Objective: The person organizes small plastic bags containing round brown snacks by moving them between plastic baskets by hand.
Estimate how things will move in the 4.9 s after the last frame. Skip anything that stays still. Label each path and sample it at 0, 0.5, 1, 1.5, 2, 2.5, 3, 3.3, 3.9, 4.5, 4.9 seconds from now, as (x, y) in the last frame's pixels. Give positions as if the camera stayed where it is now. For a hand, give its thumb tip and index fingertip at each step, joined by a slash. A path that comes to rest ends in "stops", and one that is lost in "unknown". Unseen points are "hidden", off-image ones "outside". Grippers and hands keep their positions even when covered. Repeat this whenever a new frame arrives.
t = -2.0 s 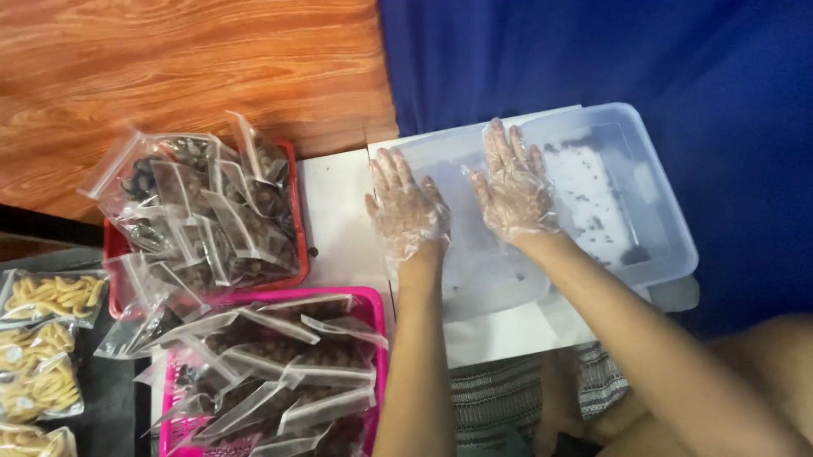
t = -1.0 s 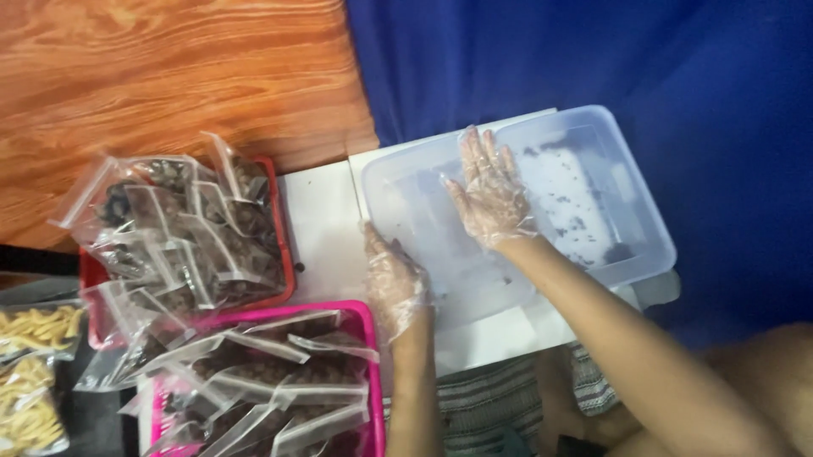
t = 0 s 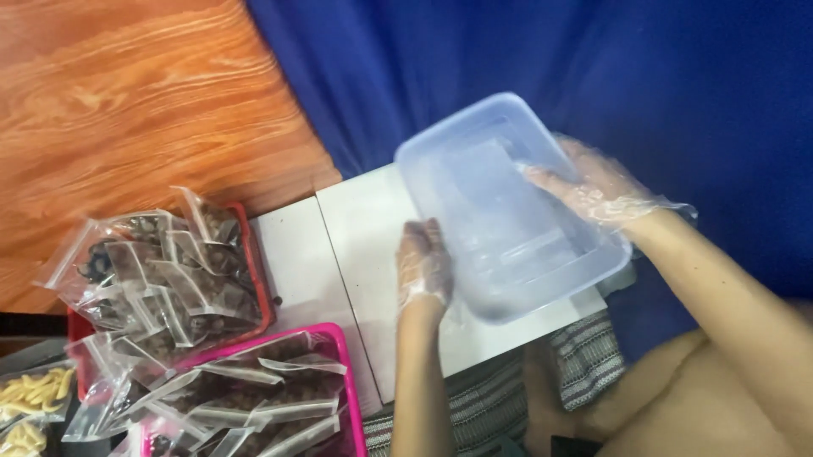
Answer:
clear plastic tub: (511, 209) (546, 187) (542, 169) (526, 160) stops
pink plastic basket: (254, 406) (254, 406) (254, 406) (254, 406) (254, 406) (261, 437) (337, 404) (386, 376) (397, 298) (390, 269) (382, 246)
zip bag of round brown snacks: hidden hidden hidden hidden hidden (127, 405) (209, 397) (267, 375) (280, 289) (280, 275) (246, 219)
left hand: (441, 218)/(421, 226) (501, 229)/(467, 216) (484, 205)/(467, 193) (455, 211)/(434, 190) (133, 381)/(109, 379) (148, 431)/(145, 451) outside/(218, 431) (274, 418)/(278, 424) (278, 341)/(287, 337) (254, 250)/(238, 267) (219, 196)/(223, 191)
right hand: (511, 169)/(534, 137) (499, 250)/(512, 177) (488, 218)/(514, 150) (454, 214)/(467, 159) (342, 362)/(357, 319) (342, 356)/(330, 321) (411, 326)/(400, 285) (454, 293)/(445, 264) (414, 342)/(430, 260) (425, 270)/(420, 238) (397, 259)/(400, 219)

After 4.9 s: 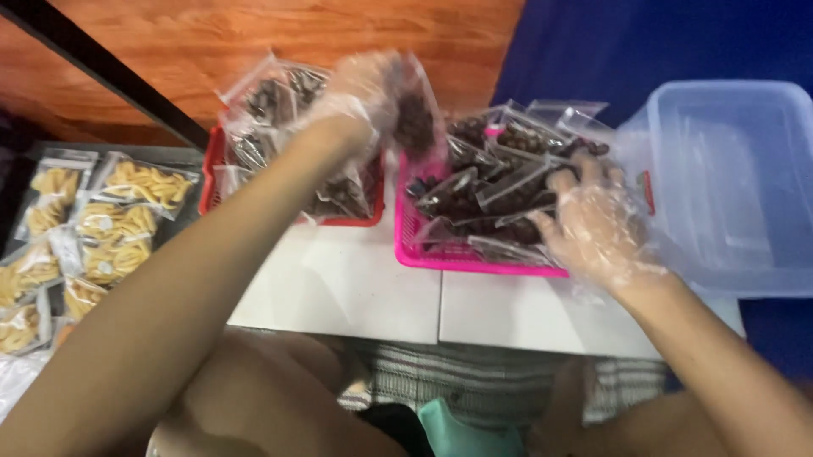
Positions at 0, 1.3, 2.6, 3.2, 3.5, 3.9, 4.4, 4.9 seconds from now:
zip bag of round brown snacks: (414, 117) (486, 165) (421, 62) (424, 81) (437, 94) (438, 91) (448, 95) (449, 108)
left hand: (405, 82)/(409, 79) (518, 172)/(512, 129) (415, 106)/(377, 137) (402, 146)/(367, 88) (412, 176)/(377, 134) (412, 146)/(399, 111) (411, 137)/(413, 145) (413, 166)/(403, 157)
right hand: (535, 220)/(557, 183) (474, 205)/(479, 187) (477, 9)/(487, 9) (458, 50)/(462, 45) (470, 67)/(470, 66) (471, 68)/(471, 71) (479, 79)/(468, 66) (485, 88)/(477, 89)

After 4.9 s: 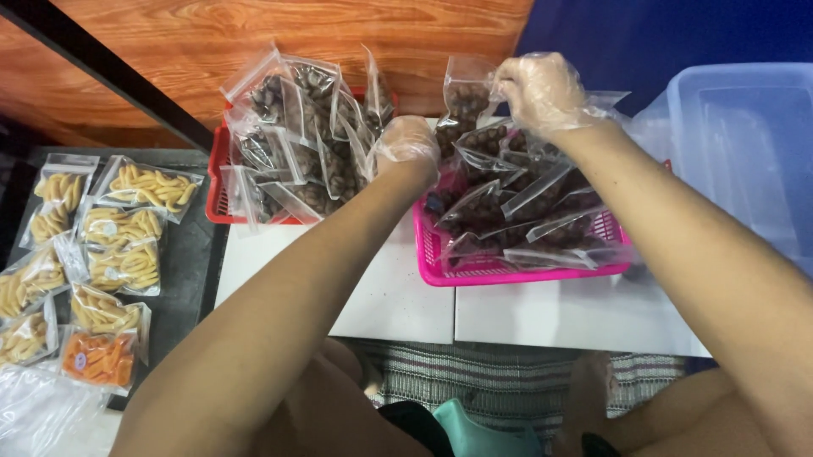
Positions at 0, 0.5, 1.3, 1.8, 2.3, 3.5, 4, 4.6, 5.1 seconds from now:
pink plastic basket: (523, 201) (531, 205) (534, 223) (530, 210) (541, 196) stops
zip bag of round brown snacks: (466, 104) (460, 117) (437, 168) (448, 229) (474, 239) hidden hidden hidden hidden
zip bag of round brown snacks: hidden hidden (467, 247) (506, 266) (537, 256) (551, 258) (551, 258) (551, 258) (577, 259)
zip bag of round brown snacks: hidden hidden hidden (545, 238) (574, 227) (583, 218) (598, 220) stops
left hand: (428, 165)/(418, 156) (431, 178)/(430, 182) (433, 209)/(423, 192) (483, 274)/(448, 267) (518, 280)/(472, 245) (516, 267)/(541, 148) (578, 236)/(594, 231) (539, 206)/(548, 215) (547, 242)/(565, 238)
right hand: (504, 83)/(495, 84) (496, 84)/(483, 90) (560, 242)/(636, 228) (569, 198)/(597, 163) (574, 193)/(590, 144) (594, 248)/(608, 272) (604, 228)/(608, 206) (607, 233)/(589, 214) (602, 256)/(590, 226)

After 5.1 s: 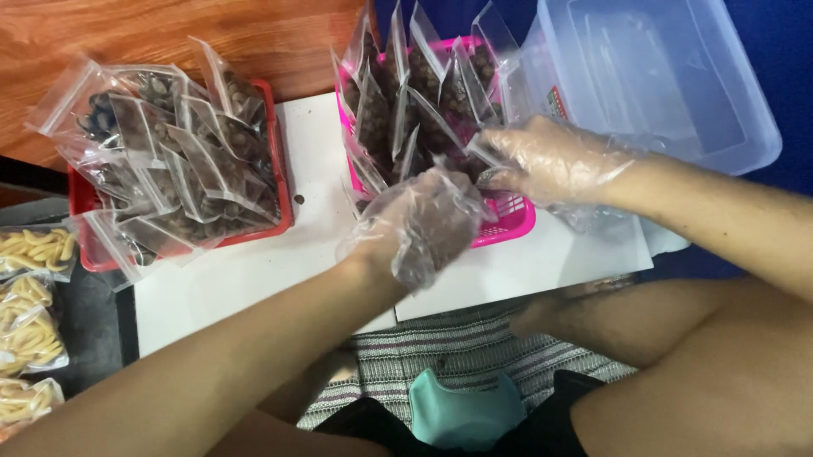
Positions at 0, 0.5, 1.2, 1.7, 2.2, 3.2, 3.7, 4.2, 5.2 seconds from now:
zip bag of round brown snacks: (470, 206) (490, 197) (472, 196) (467, 213) stops
zip bag of round brown snacks: (485, 159) (492, 154) (486, 158) (477, 178) (480, 173) (476, 169) (426, 177) (418, 182) (441, 194)
left hand: (438, 195)/(457, 186) (483, 208)/(477, 186) (445, 213)/(473, 153) (464, 192)/(459, 177) (432, 215)/(464, 179) (455, 237)/(453, 165) (387, 195)/(403, 178) (386, 168)/(388, 169) (430, 235)/(414, 194)
right hand: (501, 195)/(486, 165) (497, 176)/(483, 162) (500, 211)/(499, 185) (492, 222)/(480, 206) (502, 176)/(515, 202) (521, 209)/(515, 194) (427, 185)/(464, 171) (443, 135)/(445, 145) (443, 213)/(445, 184)

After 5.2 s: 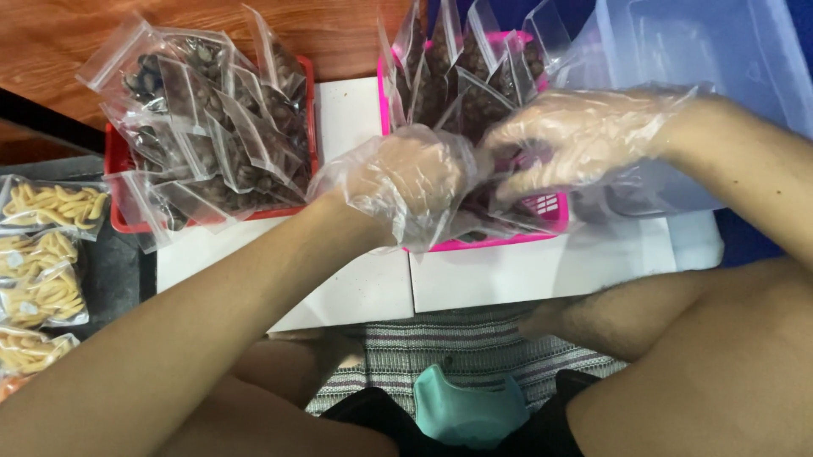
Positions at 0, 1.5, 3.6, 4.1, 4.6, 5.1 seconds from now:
zip bag of round brown snacks: (489, 184) (482, 183) (515, 162) (512, 161) (468, 151) (485, 165)
left hand: (473, 225)/(460, 183) (422, 232)/(429, 215) (439, 180)/(466, 164) (403, 142)/(454, 136) (421, 145)/(428, 133) (424, 166)/(469, 139)
right hand: (492, 202)/(492, 175) (511, 224)/(522, 174) (660, 215)/(638, 162) (543, 166)/(549, 148) (475, 152)/(465, 108) (485, 132)/(472, 125)

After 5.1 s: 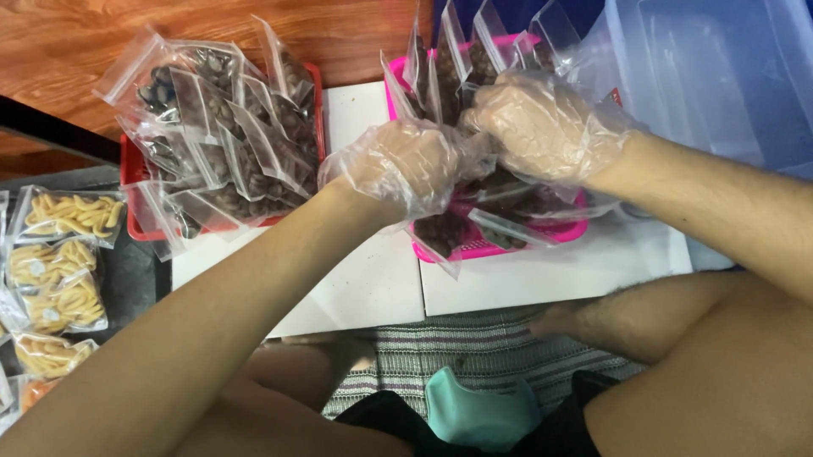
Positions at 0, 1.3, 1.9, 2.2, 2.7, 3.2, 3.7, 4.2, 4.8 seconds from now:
zip bag of round brown snacks: (440, 236) (443, 216) (470, 221) (464, 215) (473, 212) (488, 213) (470, 218) stops
zip bag of round brown snacks: (495, 171) (562, 147) hidden hidden hidden hidden (572, 158) (546, 168) (525, 170)
left hand: (436, 176)/(479, 147) (458, 204)/(474, 183) (461, 266)/(483, 161) (454, 234)/(473, 152) (438, 218)/(457, 165) (467, 203)/(481, 177) (457, 158)/(469, 140) (462, 158)/(477, 161) (455, 165)/(489, 168)
right hand: (496, 138)/(482, 132) (507, 200)/(500, 193) (491, 227)/(480, 201) (533, 192)/(513, 167) (546, 160)/(557, 188) (564, 204)/(574, 207) (587, 148)/(594, 134) (630, 155)/(604, 168) (536, 162)/(526, 132)

